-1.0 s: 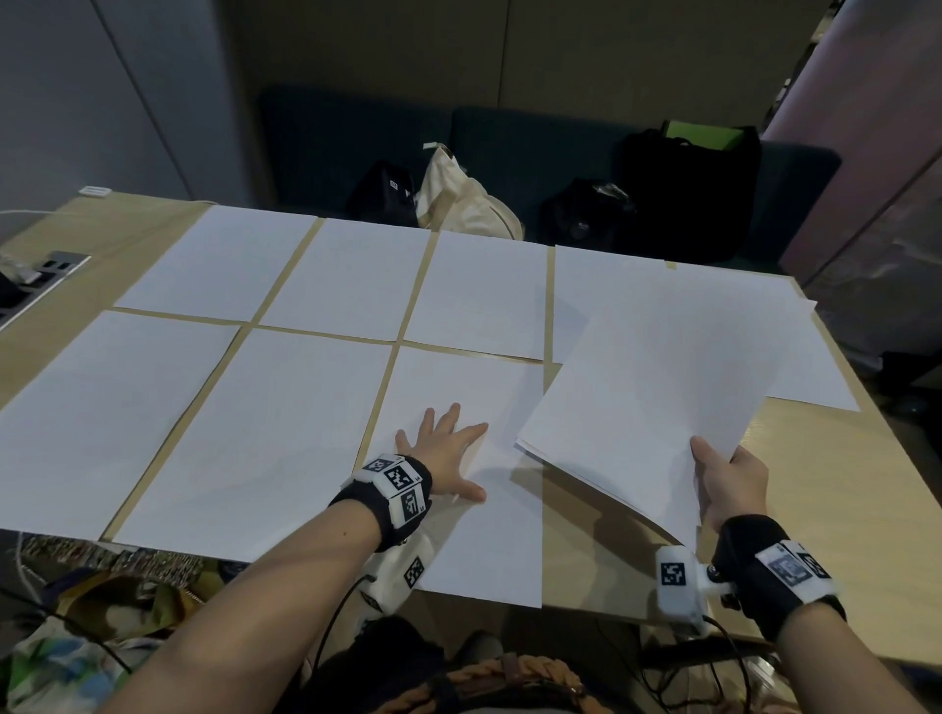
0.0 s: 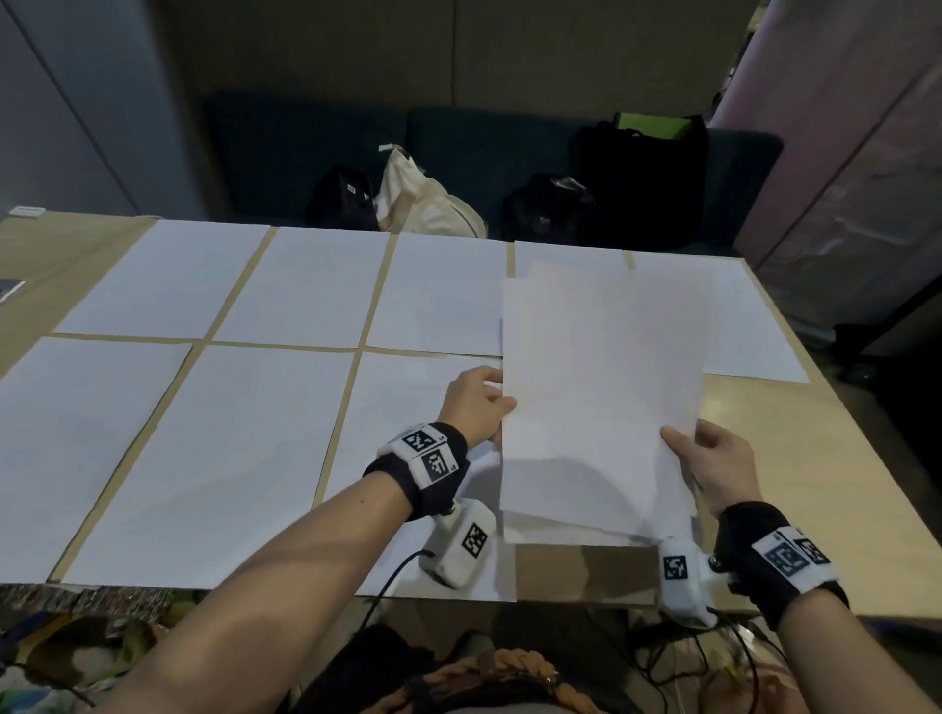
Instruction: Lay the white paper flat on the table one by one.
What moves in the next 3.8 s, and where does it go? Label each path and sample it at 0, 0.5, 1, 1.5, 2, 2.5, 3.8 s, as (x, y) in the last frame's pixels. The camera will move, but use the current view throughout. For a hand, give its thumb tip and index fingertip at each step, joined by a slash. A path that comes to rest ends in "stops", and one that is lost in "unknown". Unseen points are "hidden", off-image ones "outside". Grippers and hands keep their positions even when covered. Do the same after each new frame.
white paper sheet: (601, 400) (607, 441) (602, 476) stops
white paper sheet: (606, 397) (742, 423) (756, 463) (771, 472) (798, 487) stops
left hand: (510, 398)/(506, 381) (531, 424)/(520, 397) (540, 459)/(543, 431) (616, 515)/(613, 440) (613, 528)/(602, 455) (610, 526)/(602, 441) (608, 523)/(600, 441)
right hand: (671, 429)/(668, 419) (830, 458)/(828, 456) (859, 493)/(857, 482) (709, 481)/(719, 447) (744, 517)/(748, 469) stops

